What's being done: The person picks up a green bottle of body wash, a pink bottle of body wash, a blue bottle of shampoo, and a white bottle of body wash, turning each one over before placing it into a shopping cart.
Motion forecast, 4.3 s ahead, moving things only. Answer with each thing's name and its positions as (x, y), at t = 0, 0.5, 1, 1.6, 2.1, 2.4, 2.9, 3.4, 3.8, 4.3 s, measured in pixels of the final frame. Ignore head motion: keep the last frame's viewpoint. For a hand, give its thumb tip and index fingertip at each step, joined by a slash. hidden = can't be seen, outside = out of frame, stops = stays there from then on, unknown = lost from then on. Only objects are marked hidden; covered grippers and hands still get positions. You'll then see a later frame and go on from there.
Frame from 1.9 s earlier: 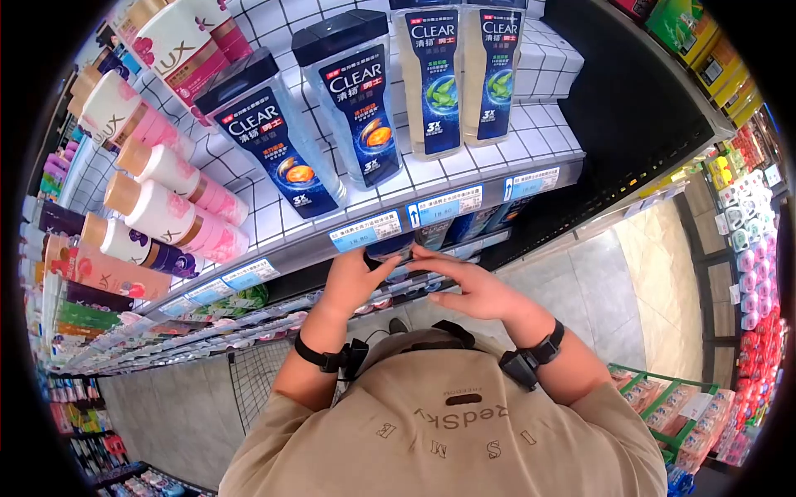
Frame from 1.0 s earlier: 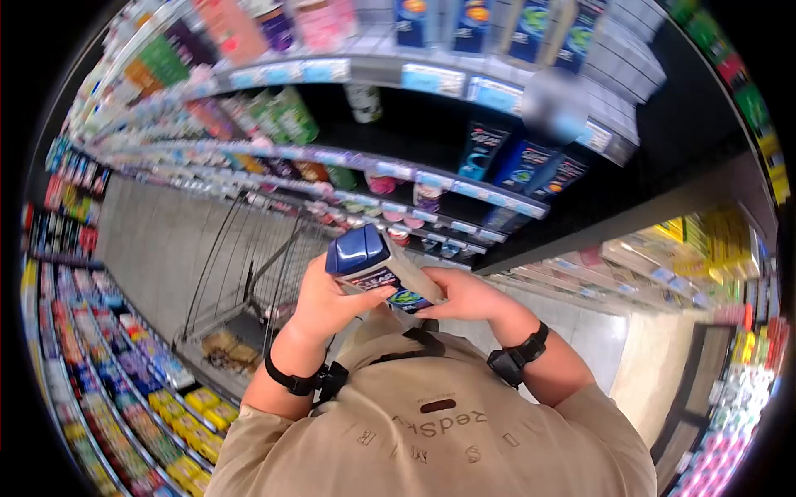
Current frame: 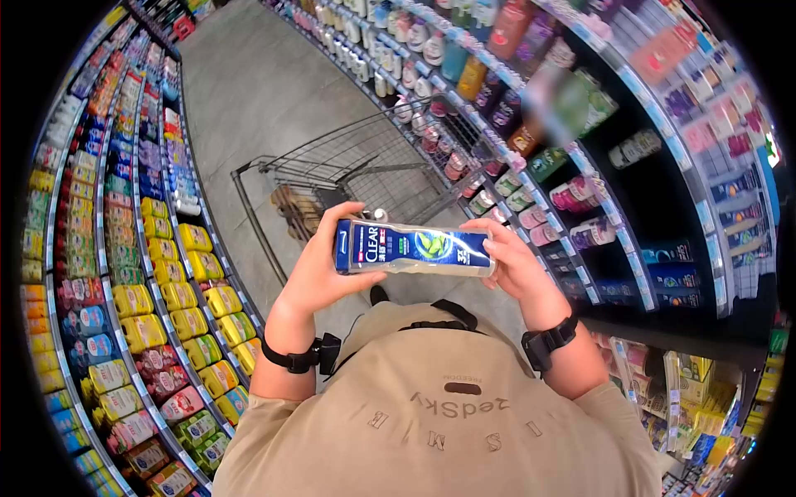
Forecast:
clear CLEAR bottle with green leaf label: (414, 248) (319, 238) (295, 230) (307, 186) (332, 173) (344, 185) (347, 190) (359, 209) stops
left hand: (384, 276)/(362, 210) (274, 263)/(271, 235) (257, 257)/(267, 251) (278, 209)/(278, 209) (300, 171)/(293, 164) (321, 170)/(316, 175) (346, 185)/(333, 185) (357, 209)/(343, 207) (358, 206)/(344, 205) (337, 202)/(335, 198)
right hand: (486, 238)/(465, 226) (348, 237)/(349, 204) (298, 197)/(305, 192) (313, 140)/(316, 144) (359, 145)/(348, 141) (367, 163)/(361, 165) (349, 189)/(350, 193) (366, 201)/(364, 205) (380, 190)/(378, 198) (380, 190)/(378, 196)

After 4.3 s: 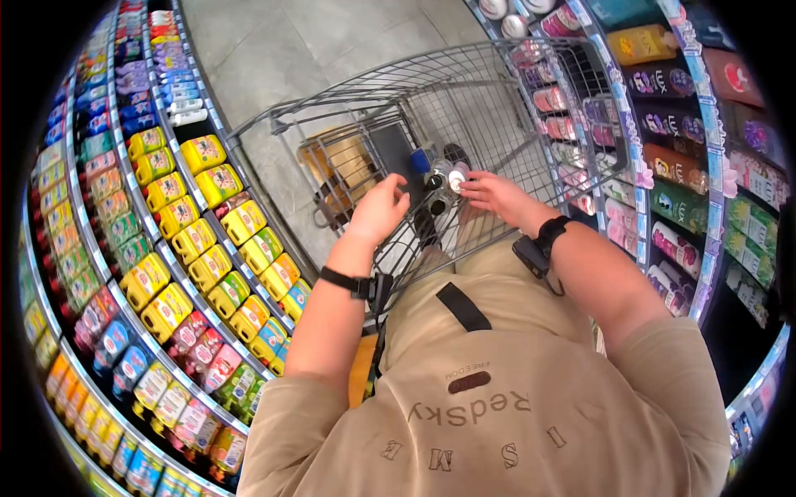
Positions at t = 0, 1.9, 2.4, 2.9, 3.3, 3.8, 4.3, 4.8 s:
teal CLEAR bottle: hidden (699, 380) (699, 380) (699, 380) (699, 380) (699, 380) (692, 389) (696, 408)

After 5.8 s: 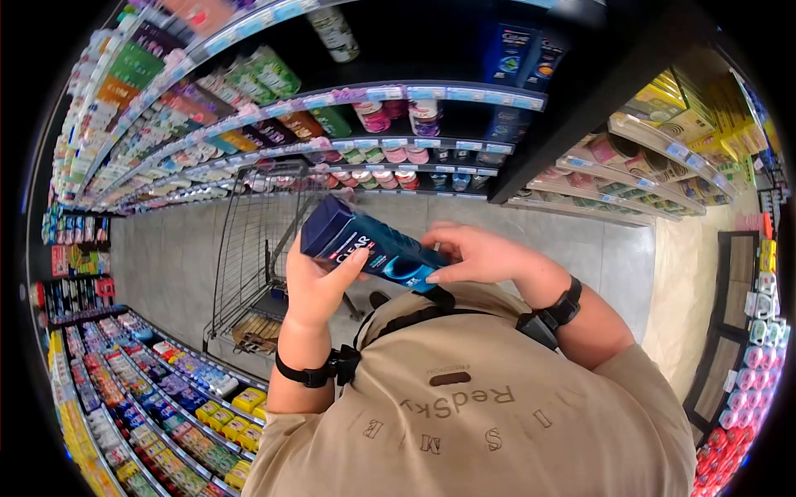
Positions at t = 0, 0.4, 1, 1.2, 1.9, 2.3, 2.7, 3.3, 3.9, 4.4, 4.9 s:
teal CLEAR bottle: (376, 248) (275, 322) (226, 395) (228, 396) (239, 351) (254, 314) (268, 287) (291, 275) (280, 279) stops
left hand: (362, 248)/(346, 216) (257, 357)/(239, 312) (210, 428)/(187, 389) (210, 430)/(187, 398) (226, 382)/(209, 365) (227, 330)/(216, 321) (254, 289)/(243, 280) (288, 282)/(277, 276) (273, 284)/(261, 280) (240, 325)/(231, 321) (234, 380)/(233, 380)
right hand: (433, 277)/(420, 251) (312, 340)/(312, 328) (238, 392)/(243, 385) (229, 384)/(237, 380) (224, 324)/(229, 327) (250, 289)/(255, 292) (265, 277)/(272, 277) (279, 278)/(286, 278) (281, 267)/(289, 268) (270, 268)/(278, 268) (262, 275)/(267, 275)

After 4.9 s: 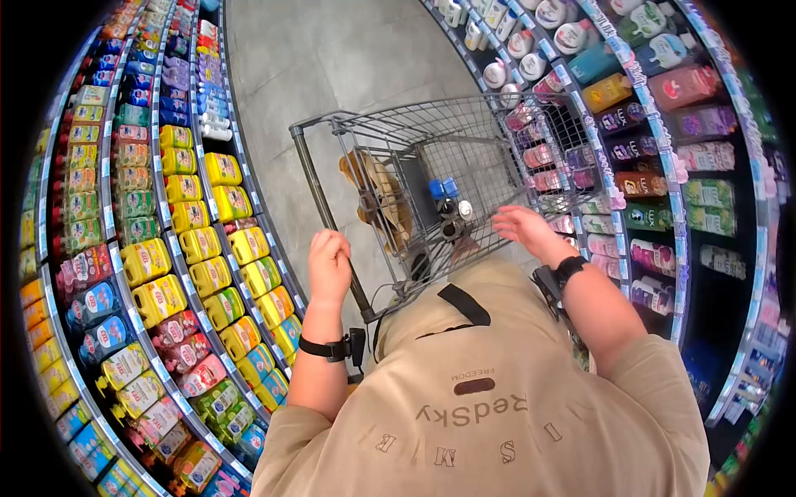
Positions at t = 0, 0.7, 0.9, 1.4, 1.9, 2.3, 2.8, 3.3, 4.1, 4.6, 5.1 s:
left hand: (339, 248)/(343, 251) (365, 263)/(362, 270) (384, 259)/(380, 266) (493, 272)/(492, 279) (575, 331)/(574, 336) (619, 357)/(617, 362) (631, 361)/(629, 365) (667, 355)/(665, 358) (706, 362)/(706, 365) (699, 374)/(707, 369) (694, 385)/(706, 376)
right hand: (508, 210)/(498, 207) (563, 323)/(556, 314) (564, 342)/(558, 335) (561, 394)/(556, 385) (556, 420)/(553, 411) (576, 433)/(575, 424) outside/(647, 491) outside (691, 444)/(693, 440) (689, 404)/(689, 403) (686, 409)/(687, 408)

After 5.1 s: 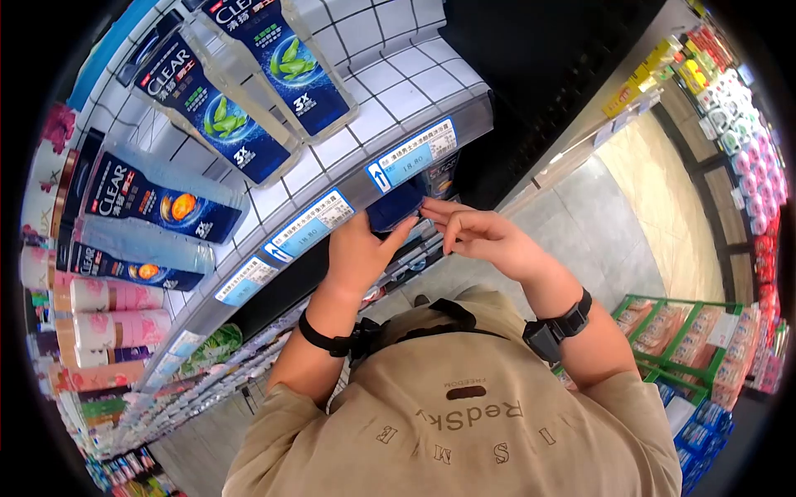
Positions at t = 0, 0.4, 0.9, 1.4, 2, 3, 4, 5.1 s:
dark blue CLEAR bottle with green leaf label: (394, 206) (395, 246) (434, 354) (425, 428) outside outside (317, 477) (329, 453)
left hand: (409, 217)/(379, 186) (419, 251)/(386, 236) (450, 359)/(413, 346) (405, 451)/(361, 449) outside outside (324, 481)/(310, 482) (341, 462)/(327, 458)
right hand: (457, 242)/(451, 251) (503, 227)/(465, 214) (490, 340)/(457, 334) (470, 403)/(444, 397) (398, 496)/(390, 487) outside (329, 481)/(323, 472) (331, 460)/(335, 454)

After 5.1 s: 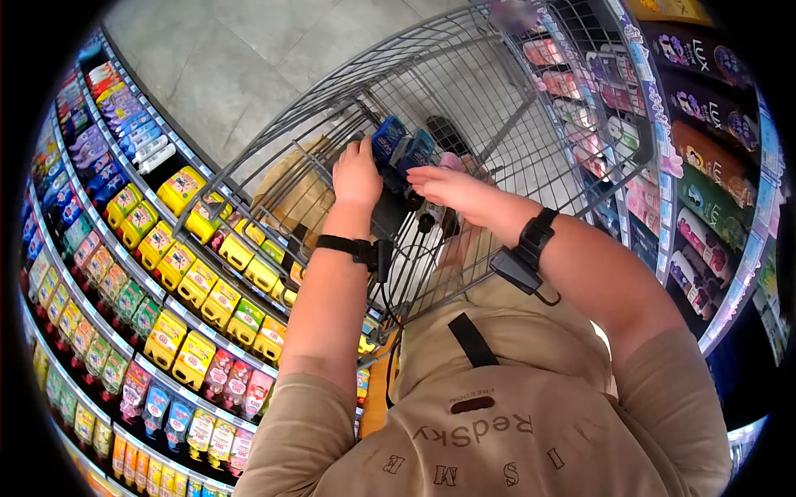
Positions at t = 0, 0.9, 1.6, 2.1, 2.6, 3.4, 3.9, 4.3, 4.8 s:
dark blue CLEAR bottle with green leaf label: (387, 140) (373, 161) (373, 161) hidden hidden hidden hidden hidden hidden
light blue CLEAR bottle with orange emblem: (699, 393) (699, 393) (699, 393) (699, 393) (699, 393) (698, 393) (693, 409) (686, 409) (624, 446)
left hand: (373, 170)/(367, 134) (300, 383)/(278, 379) (391, 395)/(395, 392) (585, 382)/(610, 374) (687, 389)/(698, 387) (695, 402)/(702, 394) (687, 427)/(701, 417) (685, 438)/(698, 425) (602, 481)/(624, 479)
right hand: (417, 186)/(409, 171) (537, 310)/(519, 281) (596, 392)/(596, 376) (620, 400)/(623, 388) (662, 415)/(676, 408) (673, 421)/(690, 416) (676, 424)/(692, 418) (667, 423)/(682, 406) (628, 456)/(644, 445)

